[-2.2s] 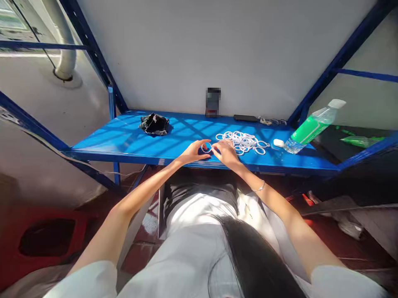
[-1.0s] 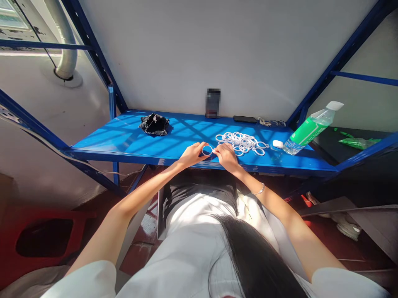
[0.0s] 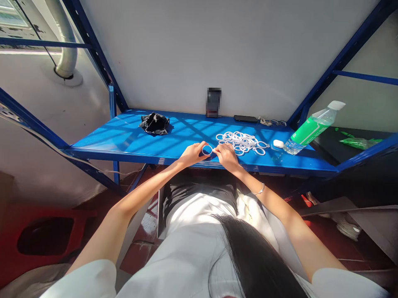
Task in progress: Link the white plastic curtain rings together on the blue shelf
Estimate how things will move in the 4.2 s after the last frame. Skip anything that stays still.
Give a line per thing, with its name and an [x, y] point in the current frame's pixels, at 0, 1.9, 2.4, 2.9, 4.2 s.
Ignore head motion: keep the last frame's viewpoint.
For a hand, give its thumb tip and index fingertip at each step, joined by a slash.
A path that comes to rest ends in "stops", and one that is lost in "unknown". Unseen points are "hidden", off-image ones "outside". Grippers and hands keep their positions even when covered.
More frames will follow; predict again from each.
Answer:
white plastic curtain ring: [207, 150] [187, 141] stops
white plastic curtain ring: hidden [219, 138] [212, 141] hidden [205, 146]
left hand: [210, 155]/[208, 146] [221, 147]/[223, 137] [213, 145]/[214, 144] unknown

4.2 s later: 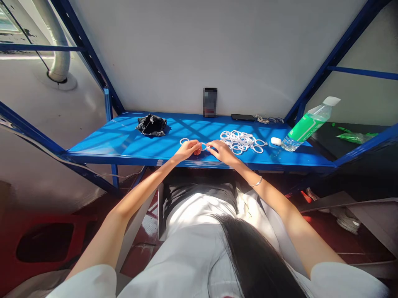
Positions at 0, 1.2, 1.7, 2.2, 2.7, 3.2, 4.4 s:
left hand: [203, 144]/[201, 151] [207, 153]/[206, 145] stops

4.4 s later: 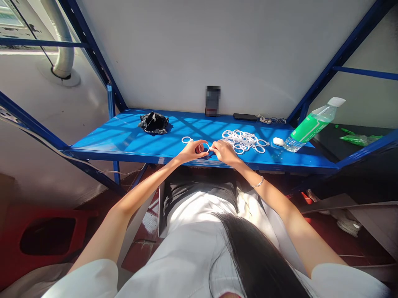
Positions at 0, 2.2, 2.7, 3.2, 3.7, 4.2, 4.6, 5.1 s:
white plastic curtain ring: [205, 147] [187, 140] stops
white plastic curtain ring: hidden [224, 142] [222, 145] [211, 142] [207, 145] stops
left hand: [209, 153]/[209, 145] [216, 149]/[221, 138] [218, 147]/[218, 148] [211, 139]/[211, 145] [210, 139]/[207, 147] [215, 149]/[213, 140] stops

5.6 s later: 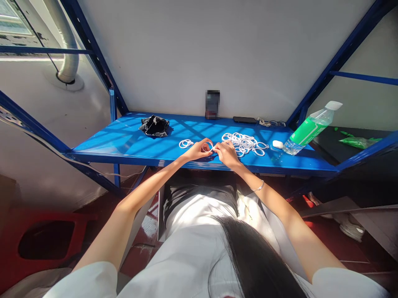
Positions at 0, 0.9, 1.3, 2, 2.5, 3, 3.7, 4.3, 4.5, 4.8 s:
white plastic curtain ring: [208, 147] [208, 147] [208, 147] [186, 134] [187, 140] stops
white plastic curtain ring: hidden hidden hidden hidden [218, 148] [214, 152] [210, 151] [207, 148] [207, 148] [208, 145]
left hand: [215, 153]/[214, 146] [215, 153]/[213, 147] [215, 151]/[212, 147] [196, 137]/[193, 133] [213, 151]/[216, 147] [215, 155]/[213, 152] [215, 155]/[213, 154] [211, 142]/[210, 147] [211, 141]/[209, 147] [213, 147]/[212, 142]
right hand: [214, 147]/[213, 151] [214, 148]/[214, 152] [213, 148]/[213, 150] [218, 150]/[211, 145] [216, 149]/[212, 143] [221, 146]/[217, 145] [215, 150]/[213, 148] stops

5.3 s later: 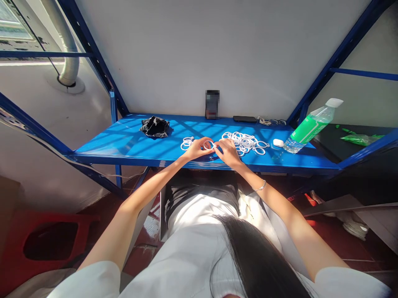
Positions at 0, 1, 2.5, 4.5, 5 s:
white plastic curtain ring: [209, 146] [210, 146] [209, 147] [199, 142] [199, 142]
right hand: [215, 147]/[213, 146] [216, 146]/[216, 149] [213, 148]/[214, 150] [231, 137]/[230, 132] [232, 144]/[230, 143]

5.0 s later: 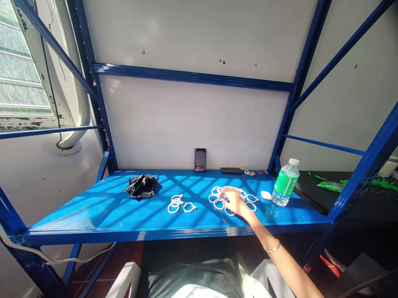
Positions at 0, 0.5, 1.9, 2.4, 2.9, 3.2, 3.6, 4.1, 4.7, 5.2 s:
white plastic curtain ring: [223, 196] [217, 201] [201, 210] [201, 210] [198, 208] [198, 209] [200, 211] [200, 213] stops
right hand: [222, 199]/[220, 197] [221, 198]/[219, 200] [206, 207]/[207, 213] [206, 206]/[206, 214] [204, 210]/[203, 202] [205, 208]/[204, 207] [206, 206]/[205, 209] [205, 207]/[206, 211] stops

